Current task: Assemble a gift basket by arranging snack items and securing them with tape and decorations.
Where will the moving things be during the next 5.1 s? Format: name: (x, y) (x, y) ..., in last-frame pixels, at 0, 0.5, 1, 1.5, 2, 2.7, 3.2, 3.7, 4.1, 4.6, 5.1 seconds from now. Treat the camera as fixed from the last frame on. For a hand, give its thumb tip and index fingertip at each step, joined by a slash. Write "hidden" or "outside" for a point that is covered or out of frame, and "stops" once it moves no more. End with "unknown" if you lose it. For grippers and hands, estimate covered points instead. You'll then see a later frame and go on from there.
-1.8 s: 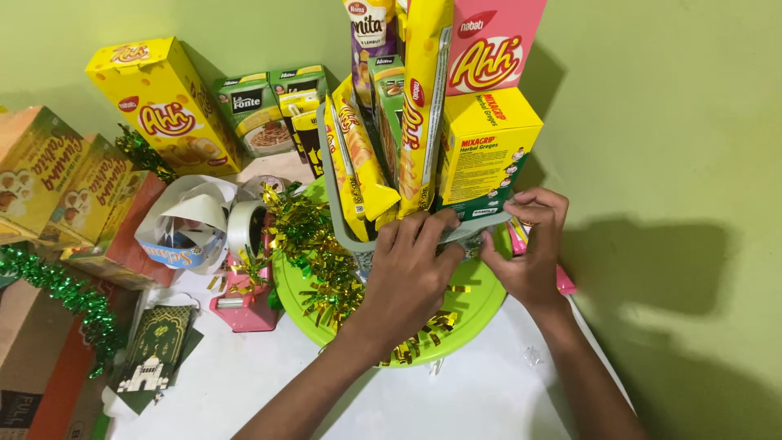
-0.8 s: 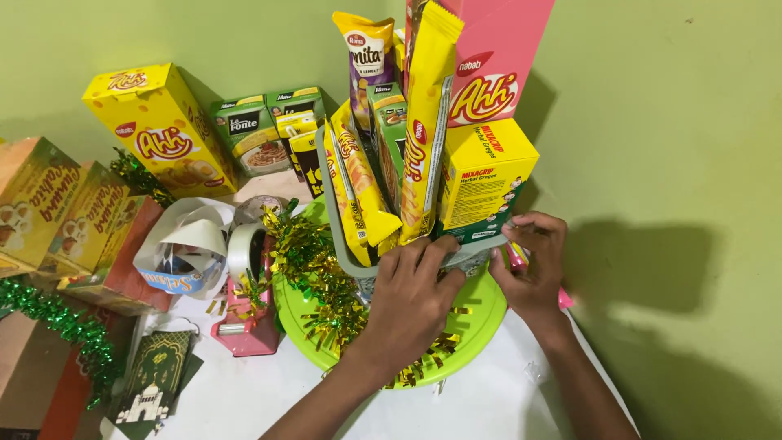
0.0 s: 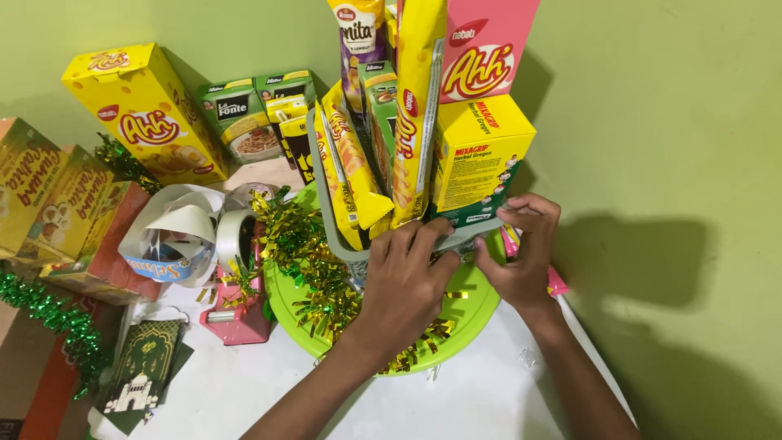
gold and green tinsel garland: (320, 290) (321, 287) (323, 287) (323, 285) (324, 288) (322, 289) (322, 289) (323, 294) (302, 264) (341, 303) (333, 302)
left hand: (441, 258)/(450, 262) (441, 259)/(449, 260) (448, 253)/(445, 257) (444, 253)/(446, 261) (440, 257)/(444, 266) (444, 254)/(446, 254) (443, 255)/(445, 255) (448, 255)/(446, 257) (428, 308)/(400, 302) (369, 363)/(367, 344) (343, 329)/(332, 294)
right hand: (479, 233)/(500, 212) (471, 237)/(501, 212) (458, 239)/(501, 213) (460, 233)/(501, 215) (459, 236)/(501, 214) (492, 229)/(500, 215) (477, 236)/(500, 215) (462, 235)/(500, 217) (487, 234)/(502, 214) (515, 226)/(509, 209) (515, 223)/(514, 205)

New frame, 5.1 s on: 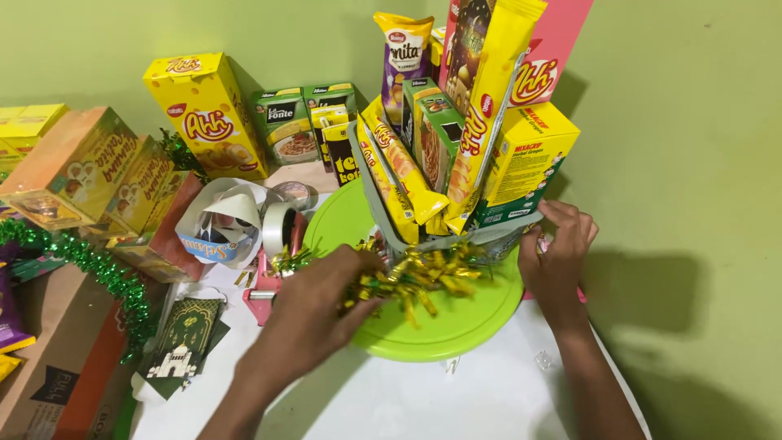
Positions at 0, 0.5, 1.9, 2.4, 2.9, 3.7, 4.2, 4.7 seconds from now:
gold and green tinsel garland: (381, 279) (356, 261) (339, 268) (323, 278) (317, 284) (326, 292) (325, 289) (322, 281)
left hand: (389, 303)/(382, 271) (342, 266)/(344, 246) (317, 291)/(308, 218) (436, 293)/(438, 281) (427, 287)/(425, 289) (445, 289)/(439, 284) (442, 286)/(444, 281) (434, 292)/(440, 284)
right hand: (540, 227)/(542, 209) (542, 233)/(539, 208) (447, 280)/(447, 276) (456, 280)/(457, 282) (454, 288)/(470, 272) (486, 248)/(517, 259) (539, 269)/(533, 277) (504, 305)/(515, 317)

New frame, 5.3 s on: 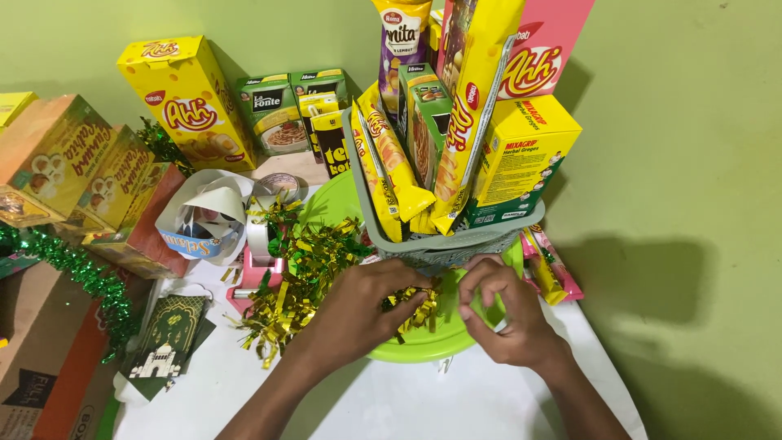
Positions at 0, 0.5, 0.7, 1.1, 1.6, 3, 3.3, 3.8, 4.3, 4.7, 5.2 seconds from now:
gold and green tinsel garland: (305, 279) (308, 283) (306, 283) (308, 285) (304, 288) (347, 252) (342, 256) (343, 262) stops
left hand: (427, 296)/(430, 286) (420, 310)/(440, 301) (449, 324)/(445, 305) (434, 290)/(426, 300) (428, 308)/(431, 314) (499, 252)/(490, 257) (485, 263)/(477, 266) (474, 262)/(485, 268) (470, 262)/(478, 271) (469, 256)/(468, 275) (473, 255)/(467, 276)
right hand: (464, 303)/(487, 305) (439, 308)/(473, 312) (444, 305)/(475, 308) (448, 306)/(457, 281) (447, 309)/(452, 288) (511, 240)/(536, 213) (511, 252)/(528, 230) (501, 258)/(528, 233) (506, 254)/(528, 235) (505, 253)/(527, 236) (496, 255)/(527, 240)

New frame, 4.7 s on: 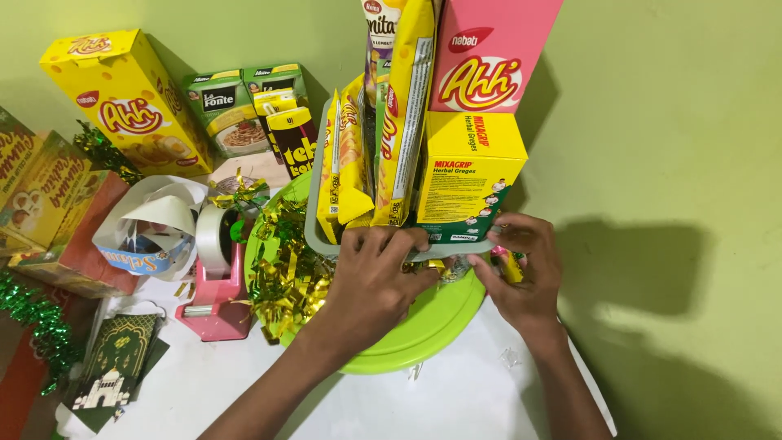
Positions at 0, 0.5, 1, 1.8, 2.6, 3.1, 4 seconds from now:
right hand: (470, 255)/(491, 237) (463, 256)/(491, 240) (470, 258)/(489, 243) (476, 252)/(488, 241) (491, 243)/(489, 238) (486, 256)/(490, 239) (479, 255)/(487, 240)

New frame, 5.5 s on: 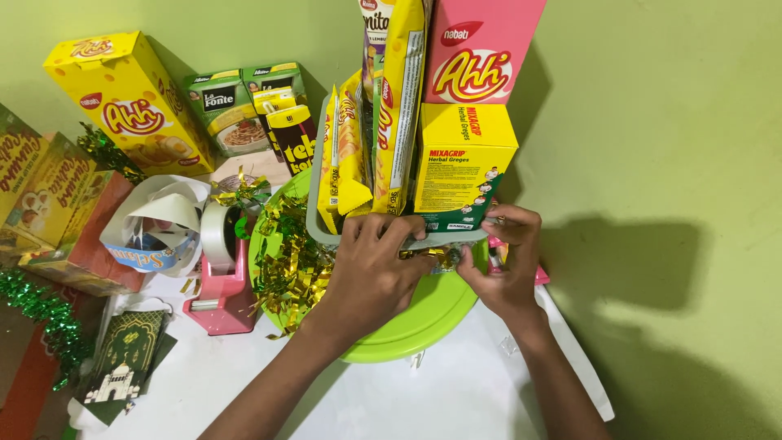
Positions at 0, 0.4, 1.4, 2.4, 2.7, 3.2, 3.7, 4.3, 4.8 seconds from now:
gray basket filled with snacks: (402, 186) (402, 186) (401, 184) (401, 185) (402, 186) (400, 184) (391, 173) stops
gold and green tinsel garland: (293, 269) (286, 260) (286, 260) (286, 259) (285, 260) (281, 253) stops
left hand: (428, 255)/(423, 273) (417, 254)/(415, 268) (415, 251)/(411, 269) (416, 253)/(413, 270) (416, 252)/(413, 269) (412, 244)/(406, 258) (401, 234)/(402, 250) (397, 238)/(404, 252) (396, 252)/(405, 261)
right hand: (464, 246)/(483, 226) (459, 246)/(486, 226) (443, 241)/(487, 225) (443, 243)/(485, 225) (466, 239)/(485, 230) (473, 232)/(476, 222) (464, 234)/(469, 217) (459, 229)/(474, 218) (434, 238)/(471, 221)

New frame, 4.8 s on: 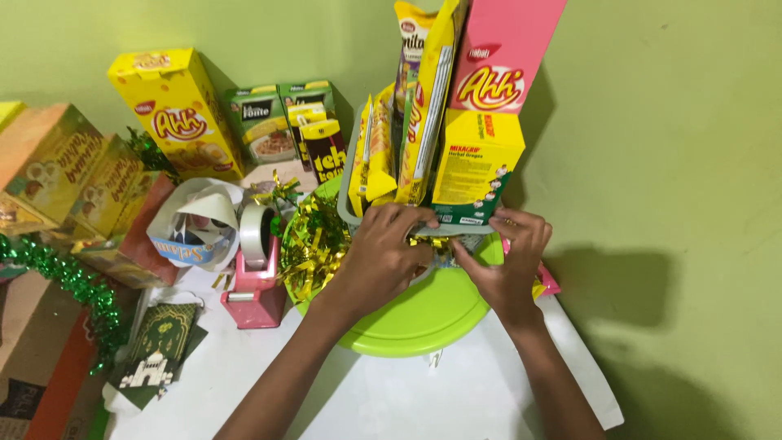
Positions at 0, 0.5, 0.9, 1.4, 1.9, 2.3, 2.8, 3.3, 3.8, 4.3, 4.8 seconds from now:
gray basket filled with snacks: (423, 181) (439, 188) (447, 192) (448, 190) (448, 190) (445, 186) (451, 186) (429, 169) (423, 161) (418, 157) (413, 152)
gold and green tinsel garland: (314, 248) (361, 288) (368, 275) (387, 248) (373, 250) (375, 233) (388, 234) (410, 227) (415, 218) (419, 217) (428, 205)
left hand: (422, 251)/(431, 259) (360, 333)/(348, 285) (332, 303)/(342, 260) (329, 235)/(339, 207) (309, 241)/(309, 227) (317, 192)/(316, 180) (332, 192)/(342, 139) (336, 215)/(324, 177) (338, 219)/(337, 192) (349, 226)/(349, 202) (352, 221)/(348, 203)
right hand: (454, 242)/(490, 227) (528, 235)/(516, 223) (558, 219)/(536, 216) (551, 232)/(549, 223) (397, 297)/(417, 255) (382, 286)/(411, 244) (418, 287)/(435, 250) (479, 252)/(486, 214) (498, 222)/(509, 185) (503, 209)/(512, 170) (375, 238)/(367, 210)

